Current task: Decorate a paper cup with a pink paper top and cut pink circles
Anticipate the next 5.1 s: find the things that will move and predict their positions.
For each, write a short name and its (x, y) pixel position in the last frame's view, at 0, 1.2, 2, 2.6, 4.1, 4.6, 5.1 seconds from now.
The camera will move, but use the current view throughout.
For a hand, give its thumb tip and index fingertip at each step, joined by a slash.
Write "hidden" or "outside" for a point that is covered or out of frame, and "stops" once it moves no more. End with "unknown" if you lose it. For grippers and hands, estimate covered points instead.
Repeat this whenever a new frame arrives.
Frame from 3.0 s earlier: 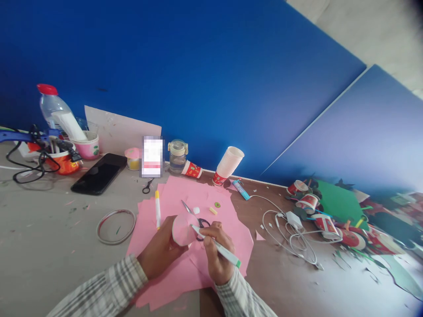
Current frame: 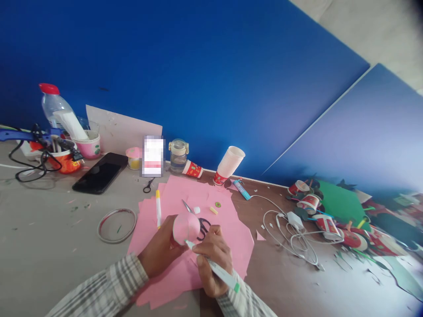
white marker with green end: (213, 267) (222, 259) (219, 258) (219, 259) (216, 231) (225, 237) (221, 250)
right hand: (200, 256)/(193, 254) (209, 249)/(201, 249) (207, 246)/(199, 247) (206, 247)/(198, 249) (206, 224)/(211, 209) (215, 229)/(221, 214) (211, 240)/(207, 235)

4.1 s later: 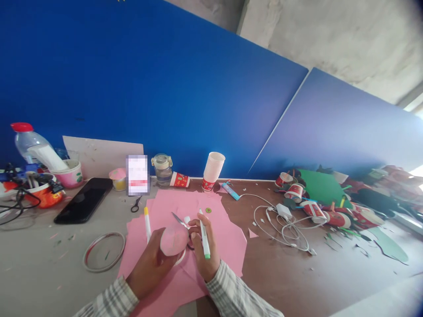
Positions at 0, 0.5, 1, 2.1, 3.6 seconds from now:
white marker with green end: (204, 238) (211, 242) (207, 256) (202, 256) (202, 261)
right hand: (194, 233)/(198, 217) (202, 235)/(205, 220) (197, 248)/(192, 243) (191, 250)/(186, 249) (191, 254)/(185, 253)

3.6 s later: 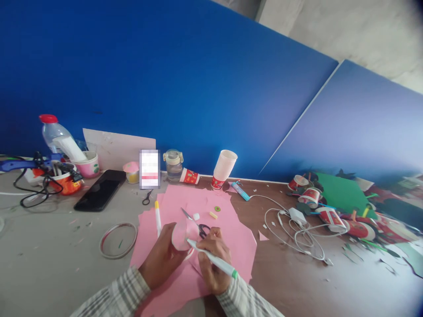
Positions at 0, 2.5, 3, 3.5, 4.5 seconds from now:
white marker with green end: (213, 259) (213, 236) (210, 238) (210, 238) hidden
left hand: (189, 248)/(189, 228) (191, 250)/(188, 227) (191, 257)/(187, 227) (190, 254)/(186, 228) (189, 249)/(184, 225)
right hand: (201, 250)/(196, 249) (201, 236)/(207, 217) (196, 241)/(203, 219) (196, 240)/(203, 219) unknown

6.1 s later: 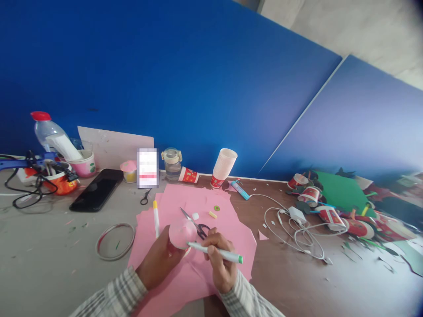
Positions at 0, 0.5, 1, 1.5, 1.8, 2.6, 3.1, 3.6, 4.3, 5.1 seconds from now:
right hand: (211, 244)/(202, 249) (209, 243)/(201, 243) (209, 244)/(201, 247) (212, 245)/(203, 247) (209, 244)/(201, 244) (203, 246)/(197, 245) (205, 246)/(198, 248) (209, 241)/(202, 242) (210, 241)/(202, 244) (203, 252)/(195, 253)

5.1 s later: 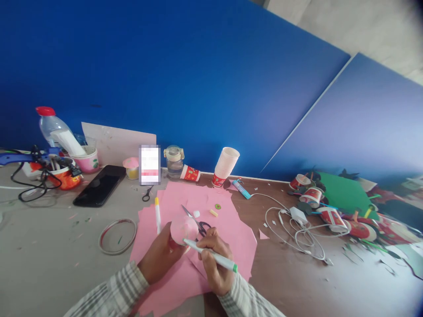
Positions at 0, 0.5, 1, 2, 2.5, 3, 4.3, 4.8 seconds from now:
white marker with green end: (211, 255) (217, 251) (210, 254) (210, 252) (222, 244) (218, 249) (217, 252) (224, 244)
right hand: (204, 249)/(196, 249) (211, 245)/(203, 249) (203, 249)/(196, 248) (204, 246)/(197, 248) (217, 236)/(208, 240) (212, 242)/(204, 244) (211, 245)/(202, 247) (222, 241)/(213, 228)

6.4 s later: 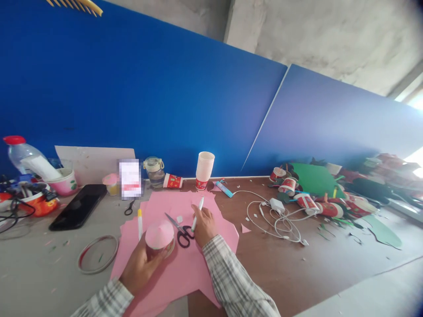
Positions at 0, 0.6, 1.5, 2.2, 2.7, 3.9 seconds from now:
white marker with green end: (197, 215) (194, 219) (191, 218) (198, 208) (177, 242) (164, 251)
left hand: (169, 248)/(163, 230) (169, 250)/(164, 233) (171, 252)/(165, 230) (171, 251)/(162, 224) (145, 282)/(150, 256) unknown
right hand: (197, 223)/(191, 205) (196, 227)/(186, 213) (188, 224)/(190, 213) (196, 211)/(197, 213) (167, 251)/(166, 255) (164, 251)/(155, 250)

